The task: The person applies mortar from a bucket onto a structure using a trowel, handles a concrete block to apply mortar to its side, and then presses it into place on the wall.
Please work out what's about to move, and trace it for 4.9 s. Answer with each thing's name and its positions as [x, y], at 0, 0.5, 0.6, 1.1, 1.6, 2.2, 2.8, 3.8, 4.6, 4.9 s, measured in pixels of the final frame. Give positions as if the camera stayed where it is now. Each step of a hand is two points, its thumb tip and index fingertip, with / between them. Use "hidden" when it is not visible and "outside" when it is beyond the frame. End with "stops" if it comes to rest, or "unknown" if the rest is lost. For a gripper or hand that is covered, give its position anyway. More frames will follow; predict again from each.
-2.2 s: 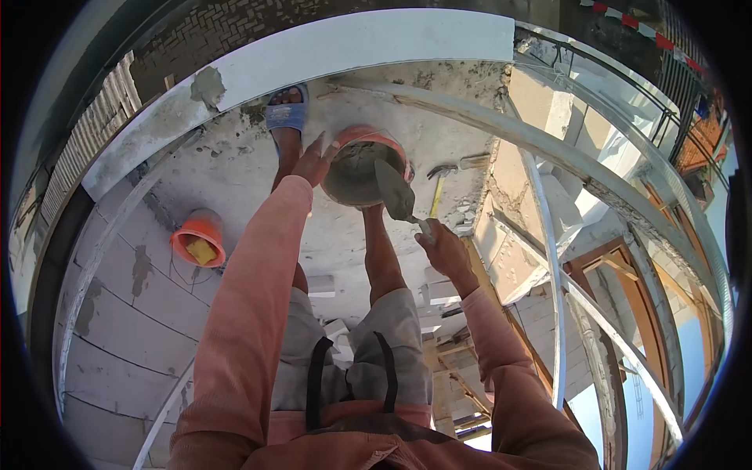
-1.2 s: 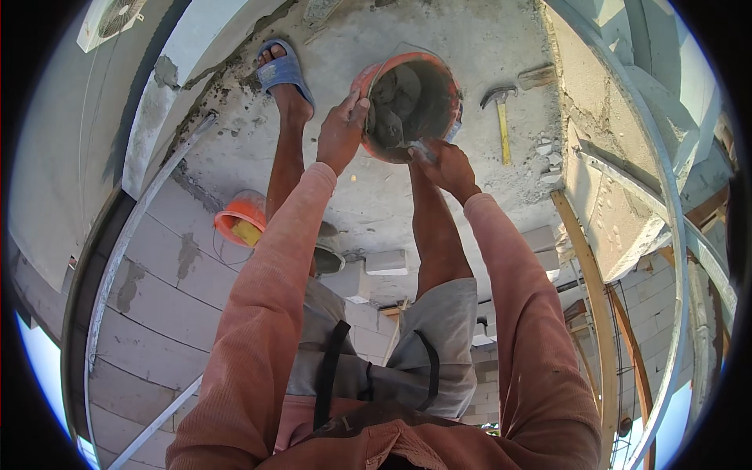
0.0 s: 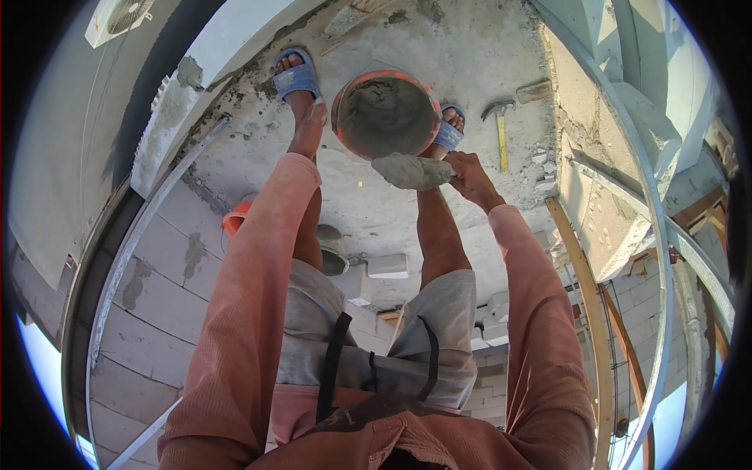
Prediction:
steel trowel with pale handle: [421, 173] [311, 159] [221, 129] outside outside outside outside outside outside outside
left hand: [351, 98]/[352, 105] [282, 175]/[288, 161] [272, 187]/[277, 171] [304, 205]/[278, 186] [331, 199]/[302, 191] [336, 194]/[305, 188] [333, 195]/[304, 190] [337, 195]/[306, 189] stops
right hand: [468, 182]/[466, 171] [357, 157]/[340, 125] [267, 115]/[247, 83] outside outside outside outside outside outside outside

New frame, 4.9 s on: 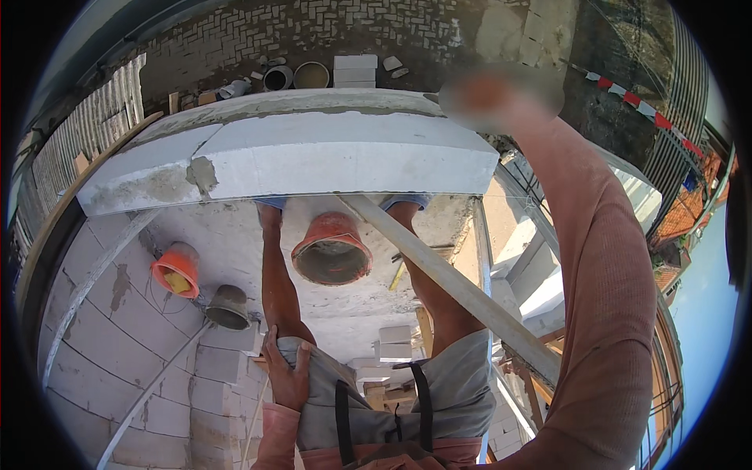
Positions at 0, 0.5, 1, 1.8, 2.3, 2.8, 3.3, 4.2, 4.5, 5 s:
steel trowel with pale handle: [437, 99] [385, 111] [397, 100] [282, 109] [291, 102] [453, 101] [464, 121] [331, 76] [323, 303] [326, 270]
left hand: [304, 345]/[272, 326] [297, 348]/[267, 328] [298, 348]/[268, 328] [290, 351]/[262, 329] [294, 348]/[265, 326] [298, 345]/[271, 326] [304, 342]/[275, 324] [275, 337]/[243, 311] [261, 343]/[237, 312] [260, 347]/[240, 321]
right hand: [468, 103]/[468, 96] [401, 104]/[404, 95] [415, 94]/[424, 87] [292, 97]/[293, 87] [312, 89]/[330, 79] [473, 102]/[479, 101] [490, 114]/[496, 108] [374, 104]/[390, 119] [343, 357]/[339, 324] [338, 286]/[348, 283]

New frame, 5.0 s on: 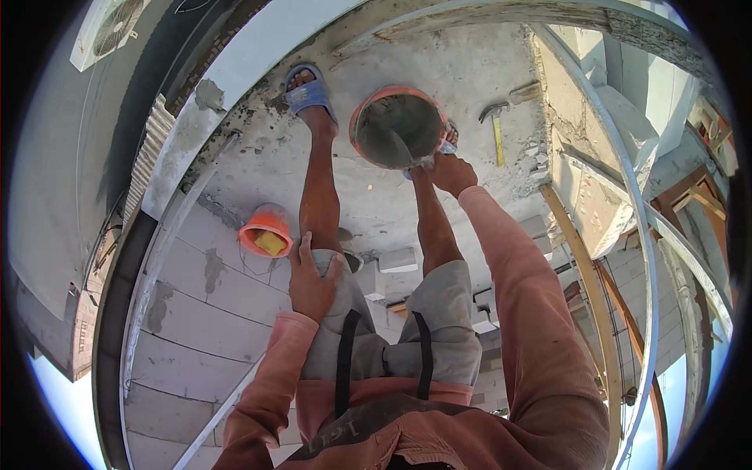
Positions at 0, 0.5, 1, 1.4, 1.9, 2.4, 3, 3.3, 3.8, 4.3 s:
steel trowel with pale handle: [407, 152] [365, 138] [381, 138] [387, 168] [405, 186] [142, 23] outside outside outside outside
left hand: [339, 255]/[308, 229] [344, 255]/[314, 233] [344, 255]/[314, 232] [340, 251]/[309, 230] [339, 242]/[307, 219] [335, 216]/[298, 189] [388, 216]/[345, 196] stops
right hand: [426, 163]/[440, 160] [370, 161]/[380, 161] [368, 170]/[366, 166] [393, 200]/[386, 183] [411, 194]/[401, 168] outside outside outside outside outside

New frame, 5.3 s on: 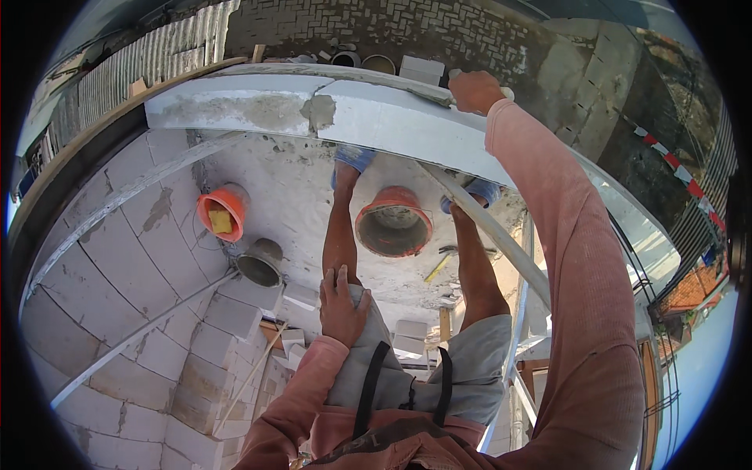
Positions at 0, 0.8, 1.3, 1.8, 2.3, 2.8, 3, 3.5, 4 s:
steel trowel with pale handle: [438, 96] [408, 224] [401, 233] [381, 228] [384, 261] [365, 243] [343, 148] [380, 64] [375, 79]
left hand: [366, 292]/[342, 264] [335, 285]/[316, 251] [329, 296]/[319, 269] [327, 296]/[318, 272] [326, 297]/[317, 273] [329, 293]/[317, 267] [328, 289]/[314, 260] [328, 286]/[311, 250] [330, 284]/[313, 247]
right hand: [468, 97]/[465, 92] [410, 280]/[421, 265] [412, 256]/[421, 247] [395, 248]/[402, 241] [405, 269]/[409, 257] [394, 256]/[398, 238] [406, 183]/[406, 152] [426, 60]/[412, 51] [418, 75]/[406, 67]

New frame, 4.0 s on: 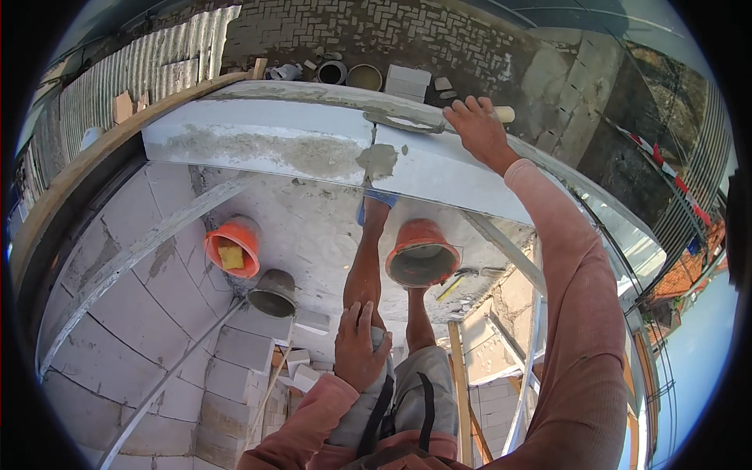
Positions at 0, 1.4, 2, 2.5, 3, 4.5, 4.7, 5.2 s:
steel trowel with pale handle: [417, 120] [412, 120] [431, 118] [392, 103] [404, 120] [412, 289] stops
left hand: [387, 333]/[368, 301] [385, 333]/[367, 302] [381, 334]/[364, 302] [378, 335]/[360, 304] [380, 332]/[362, 301] [349, 364]/[337, 338] [339, 366]/[329, 337] [264, 327]/[269, 314]
right hand: [462, 120]/[450, 110] [458, 115]/[445, 108] [475, 119]/[463, 109] [430, 101]/[420, 93] [453, 117]/[440, 110] [405, 311]/[406, 306] [406, 305]/[405, 299] [391, 361]/[389, 352]

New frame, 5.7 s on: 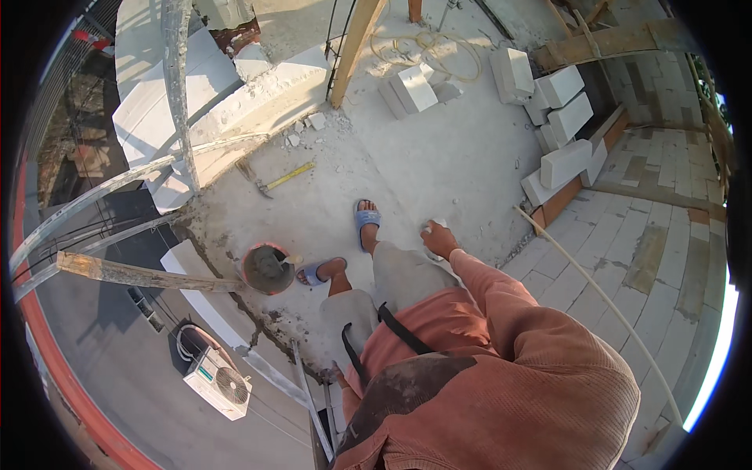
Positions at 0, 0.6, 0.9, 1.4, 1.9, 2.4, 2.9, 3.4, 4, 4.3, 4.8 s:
white concrete block: [414, 89] [414, 89] [414, 89] [414, 89] [413, 82] [408, 90] [409, 98] [407, 142] [291, 277] [255, 318] [167, 346]
left hand: [344, 358]/[333, 354] [351, 353]/[343, 348] [324, 353]/[326, 349] [316, 313]/[305, 308] [385, 273]/[361, 279] [404, 267]/[379, 268] [401, 244]/[378, 250] [384, 177]/[364, 191] [308, 299]/[307, 316] [267, 335]/[277, 350] [162, 353]/[160, 372]
right hand: [419, 230]/[426, 222] [430, 231]/[428, 222] [407, 233]/[409, 225] [432, 162]/[436, 161] [408, 100]/[422, 93] [408, 95]/[416, 91] [419, 94]/[404, 109] [423, 138]/[404, 158] [301, 272]/[315, 271] [285, 294]/[301, 287] [252, 276]/[263, 268]

